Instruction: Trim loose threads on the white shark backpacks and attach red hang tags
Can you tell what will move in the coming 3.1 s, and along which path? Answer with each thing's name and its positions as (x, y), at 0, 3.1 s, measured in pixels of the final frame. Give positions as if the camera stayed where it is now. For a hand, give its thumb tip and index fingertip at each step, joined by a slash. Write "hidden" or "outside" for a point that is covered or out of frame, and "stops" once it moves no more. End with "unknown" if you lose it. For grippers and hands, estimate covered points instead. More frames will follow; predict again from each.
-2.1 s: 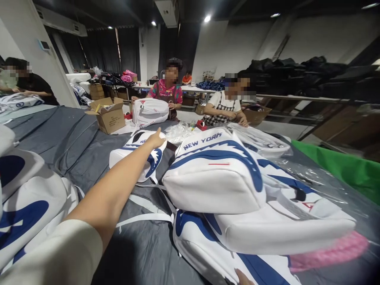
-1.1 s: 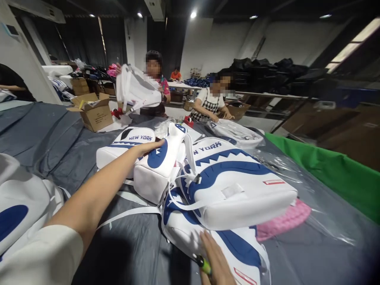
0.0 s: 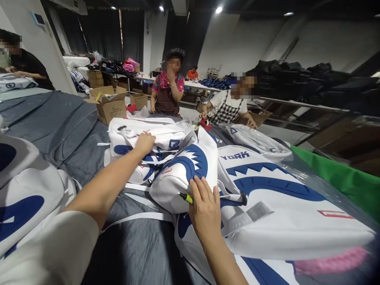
white shark backpack: (148, 138) (57, 254)
green thread snips: (187, 198) (201, 263)
left hand: (154, 144)/(153, 140) (80, 176)/(83, 176)
right hand: (194, 195)/(189, 181) (173, 244)/(184, 212)

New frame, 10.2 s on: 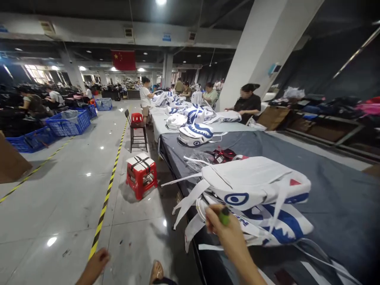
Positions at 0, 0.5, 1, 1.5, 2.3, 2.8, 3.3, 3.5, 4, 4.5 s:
white shark backpack: (255, 182) (255, 182) (244, 184) (251, 206) (266, 182) (178, 153) (169, 137) (175, 142) (176, 154) (175, 152)
green thread snips: (224, 215) (218, 180) (249, 211) (251, 204) (207, 162) (193, 148) (183, 148) (188, 152) (177, 148) (180, 138)
right hand: (202, 206)/(205, 215) (211, 178)/(219, 178) (254, 200)/(254, 205) (248, 192)/(256, 206) unknown

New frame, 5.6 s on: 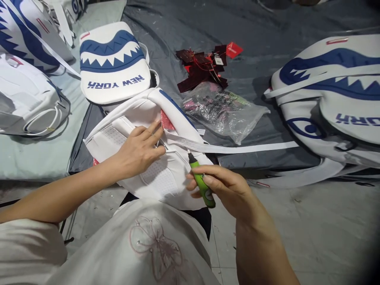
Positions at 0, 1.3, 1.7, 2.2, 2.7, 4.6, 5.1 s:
white shark backpack: (151, 154) (155, 184) (152, 178) (152, 173) (154, 172) hidden hidden
green thread snips: (201, 181) (159, 188) (154, 172) (157, 135) (157, 133) hidden hidden
clear plastic bag of tags: (223, 111) (223, 111) (223, 111) (223, 111) (223, 111) (212, 111) (213, 113)
left hand: (160, 152)/(157, 151) (126, 158)/(128, 156) (141, 143)/(147, 106) (135, 146)/(143, 111) (136, 142)/(140, 109) unknown
right hand: (204, 175)/(191, 166) (149, 177)/(142, 171) (148, 166)/(140, 159) (154, 143)/(150, 125) (154, 141)/(152, 124) (215, 124)/(216, 113) (222, 124)/(219, 112)

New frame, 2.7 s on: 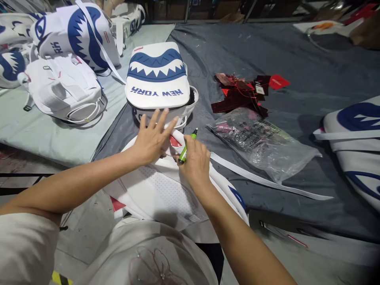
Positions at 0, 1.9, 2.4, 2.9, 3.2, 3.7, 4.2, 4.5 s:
white shark backpack: (172, 186) hidden hidden (167, 183) (155, 183) (154, 192) (154, 192) (163, 194)
green thread snips: (187, 147) hidden hidden hidden (288, 191) outside (210, 233) (186, 179)
black and pink card tag: hidden hidden hidden hidden (278, 181) (239, 231) (184, 209) (166, 167)
clear plastic bag of tags: (264, 144) (251, 138) (250, 141) (253, 142) (251, 145) stops
right hand: (182, 154)/(184, 137) (249, 152)/(253, 141) (257, 155)/(256, 141) (245, 159)/(248, 155) (282, 183)/(273, 178) (270, 269)/(234, 234) (207, 212)/(193, 212) (196, 178)/(179, 173)

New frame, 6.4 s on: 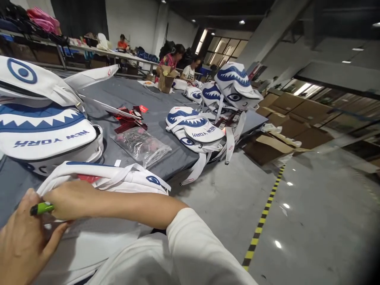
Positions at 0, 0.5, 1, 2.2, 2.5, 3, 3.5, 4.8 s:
white shark backpack: (101, 218) (115, 204) (109, 201) (110, 195) (109, 198) (102, 198) (105, 199) (98, 206)
green thread snips: (43, 208) (65, 199) (90, 210) (71, 200) (59, 214) (65, 199) (61, 205) (73, 209)
right hand: (50, 205)/(51, 209) (61, 206)/(52, 206) (94, 201)/(64, 208) (67, 207)/(65, 214) (67, 210)/(60, 211) (61, 208)/(60, 212) (66, 202)/(60, 203) (65, 198)/(70, 202)

